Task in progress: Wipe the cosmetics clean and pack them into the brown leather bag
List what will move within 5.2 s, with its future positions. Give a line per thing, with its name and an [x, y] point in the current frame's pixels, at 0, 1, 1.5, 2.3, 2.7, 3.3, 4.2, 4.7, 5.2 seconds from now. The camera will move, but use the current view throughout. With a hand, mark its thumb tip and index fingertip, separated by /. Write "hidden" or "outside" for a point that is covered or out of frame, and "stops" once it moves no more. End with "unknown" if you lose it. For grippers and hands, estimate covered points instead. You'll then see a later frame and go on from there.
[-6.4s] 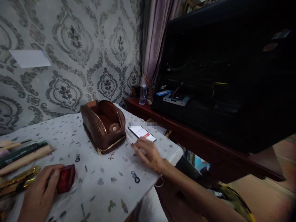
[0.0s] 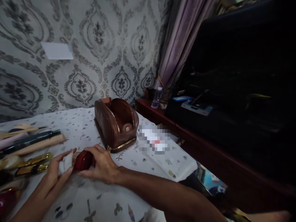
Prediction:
red jar with rose-gold lid: [82, 161] [64, 184] [66, 176] [75, 163] [73, 168] [70, 178] [81, 165] [77, 169] [73, 168]
white wipe: [66, 163] hidden hidden [63, 176] [60, 176] [56, 173] [67, 167] [68, 170] [58, 175]
left hand: [69, 165]/[70, 151] [58, 184]/[65, 164] unknown
right hand: [77, 178]/[81, 149] [69, 196]/[65, 173] [72, 188]/[65, 162] [70, 174]/[80, 155] [71, 168]/[75, 159] [62, 201]/[67, 161] [78, 175]/[77, 155] [70, 181]/[74, 163] [70, 184]/[78, 155]

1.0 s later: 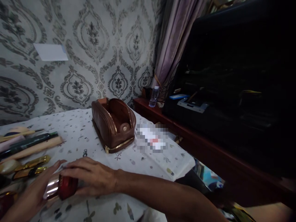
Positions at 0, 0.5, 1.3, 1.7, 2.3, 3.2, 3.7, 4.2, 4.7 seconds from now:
red jar with rose-gold lid: [62, 186] [63, 178] [73, 165] [70, 170] [68, 180] [79, 166] [75, 170] [71, 169] [70, 174]
white wipe: hidden hidden [60, 178] [57, 179] [54, 175] [65, 169] [66, 172] [56, 177] [61, 167]
right hand: [67, 198]/[62, 175] [69, 189]/[62, 164] [68, 176]/[77, 157] [68, 170]/[73, 161] [59, 203]/[64, 163] [76, 177]/[75, 156] [68, 183]/[72, 164] [68, 186]/[76, 157] [71, 194]/[68, 165]

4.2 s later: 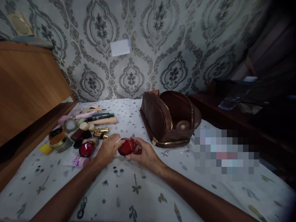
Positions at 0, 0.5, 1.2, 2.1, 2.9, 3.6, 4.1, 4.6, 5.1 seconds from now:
white wipe: [117, 147] [121, 142] [115, 144] [121, 146] [120, 140] stops
left hand: [123, 139]/[119, 146] [129, 148]/[126, 143] [121, 139]/[117, 145] [127, 148]/[125, 142] [117, 137]/[121, 139] [122, 138]/[125, 140] [122, 139]/[125, 137] [124, 141]/[127, 142] [122, 140]/[124, 140]
right hand: [125, 157]/[129, 138] [125, 164]/[125, 142] [128, 159]/[126, 137] [126, 154]/[127, 144] [126, 158]/[125, 143] [127, 151]/[129, 142] [128, 154]/[129, 141] [128, 149]/[130, 141] [130, 149]/[131, 137]

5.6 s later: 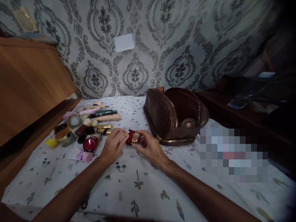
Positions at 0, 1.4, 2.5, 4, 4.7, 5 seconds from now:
white wipe: [123, 138] [131, 137] [131, 139] [127, 142] [126, 142] [121, 139]
left hand: [127, 137]/[129, 138] [130, 142]/[133, 143] [129, 143]/[136, 141] [128, 142]/[132, 141] [128, 140]/[130, 141] [126, 137]/[126, 138]
right hand: [134, 144]/[135, 134] [133, 141]/[136, 133] [136, 136]/[138, 133] [139, 130]/[139, 138] [140, 130]/[140, 136] [138, 136]/[135, 133]

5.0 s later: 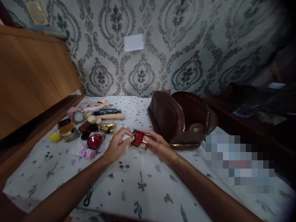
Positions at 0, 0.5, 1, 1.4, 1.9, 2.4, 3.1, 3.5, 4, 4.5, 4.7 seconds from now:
red jar with rose-gold lid: [139, 139] [136, 145] [137, 141] [137, 141] [136, 142] [136, 142] [137, 142] [135, 145] [135, 144] [137, 143] [137, 142]
white wipe: [127, 139] [127, 138] [127, 144] [127, 139] [128, 138] [127, 142] [128, 145] [126, 141] [126, 146] stops
left hand: [131, 137]/[132, 138] [129, 133]/[130, 135] [126, 150]/[134, 132] [125, 141]/[130, 137] [126, 137]/[133, 135] [126, 141]/[128, 141] [132, 141]/[126, 143] [127, 135]/[125, 141] [124, 146]/[127, 146] [126, 149]/[124, 151] [127, 146]/[124, 149]
right hand: [144, 137]/[141, 134] [138, 148]/[136, 138] [140, 142]/[136, 135] [140, 142]/[136, 135] [139, 143]/[136, 135] [139, 143]/[137, 135] [138, 146]/[136, 136] [138, 150]/[135, 137] [136, 153]/[135, 138] [139, 146]/[139, 135] [139, 148]/[138, 134]

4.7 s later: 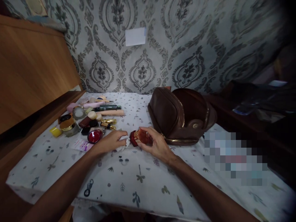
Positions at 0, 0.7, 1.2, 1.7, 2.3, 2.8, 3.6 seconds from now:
white wipe: [125, 142] [126, 132] [127, 143] [134, 147] [135, 133] [134, 134] [139, 151]
left hand: [127, 141]/[124, 144] [127, 134]/[129, 135] [121, 144]/[125, 146] [129, 149]/[134, 149] [143, 142]/[136, 134] [140, 140]/[137, 137] [135, 155]/[148, 152]
right hand: [139, 143]/[138, 129] [134, 148]/[134, 133] [134, 148]/[135, 133] [134, 148]/[136, 135] [135, 146]/[138, 139] [134, 152]/[139, 124] [135, 152]/[136, 126]

